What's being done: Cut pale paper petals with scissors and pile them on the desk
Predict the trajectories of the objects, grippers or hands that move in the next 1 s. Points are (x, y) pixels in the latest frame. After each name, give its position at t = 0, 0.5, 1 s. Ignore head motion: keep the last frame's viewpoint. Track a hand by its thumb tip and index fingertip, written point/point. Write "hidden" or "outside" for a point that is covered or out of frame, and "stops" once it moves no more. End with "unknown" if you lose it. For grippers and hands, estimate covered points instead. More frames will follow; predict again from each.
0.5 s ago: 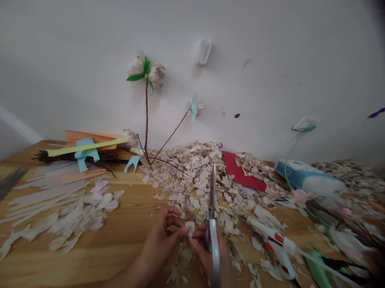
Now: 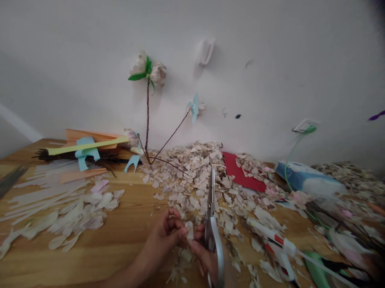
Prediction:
white-handled scissors: (211, 216) (207, 216) (203, 219)
pale paper petal: (189, 230) (189, 231) (192, 247)
left hand: (189, 229)/(180, 221) (190, 230)/(181, 217) (192, 246)/(197, 227)
right hand: (189, 239)/(197, 230) (189, 240)/(196, 231) (190, 256)/(183, 237)

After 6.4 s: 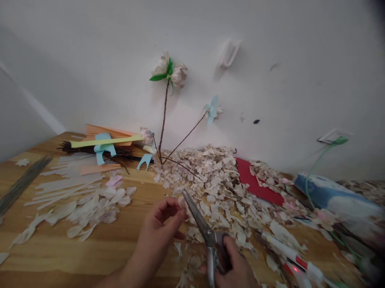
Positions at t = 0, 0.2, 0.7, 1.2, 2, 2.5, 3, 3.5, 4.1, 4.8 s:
white-handled scissors: hidden (212, 236) (211, 235) (208, 235) (209, 235) (213, 233) (216, 230) (220, 228) (212, 225) (211, 224)
pale paper petal: (182, 203) (185, 206) (187, 207) (189, 211) (189, 214) (189, 213) (189, 212) (189, 206) (110, 203) hidden
left hand: (191, 209)/(184, 210) (191, 211)/(186, 212) (192, 215)/(188, 209) (195, 220)/(190, 209) (197, 221)/(190, 212) (196, 219)/(192, 213) (197, 218)/(191, 211) (192, 213)/(187, 205) (113, 208)/(113, 203) (138, 222)/(146, 212)

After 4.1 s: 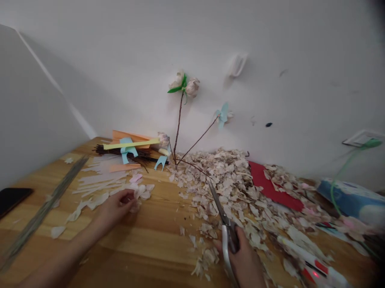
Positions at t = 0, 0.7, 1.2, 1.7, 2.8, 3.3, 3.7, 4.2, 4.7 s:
white-handled scissors: (225, 222) (223, 220) (235, 222) (235, 224) (239, 229) (237, 229) (229, 227) (230, 225) (227, 224)
left hand: (138, 198)/(138, 195) (159, 211)/(164, 204) (208, 268)/(220, 257) (210, 240)/(209, 232) (220, 244)/(213, 237) (219, 240)/(213, 234) (210, 240)/(212, 241) (208, 233)/(208, 240) (211, 237)/(211, 245)
right hand: (219, 236)/(226, 231) (219, 233)/(227, 233) (229, 235)/(232, 230) (223, 234)/(228, 232) (220, 237)/(229, 235) (218, 238)/(227, 235) (213, 242)/(223, 231) (218, 241)/(226, 231) (217, 242)/(225, 234)

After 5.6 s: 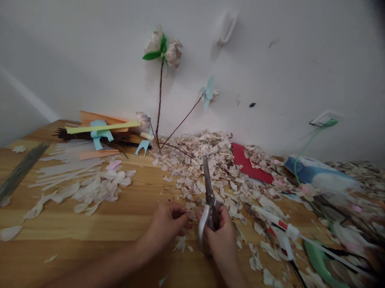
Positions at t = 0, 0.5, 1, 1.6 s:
left hand: (192, 215)/(192, 217) (193, 213)/(191, 215) (191, 213)/(192, 212) (190, 212)/(192, 204)

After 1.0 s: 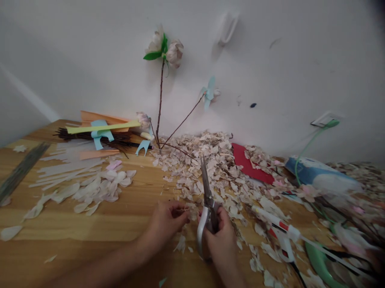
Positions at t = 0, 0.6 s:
left hand: (191, 213)/(193, 213) (190, 213)/(192, 205)

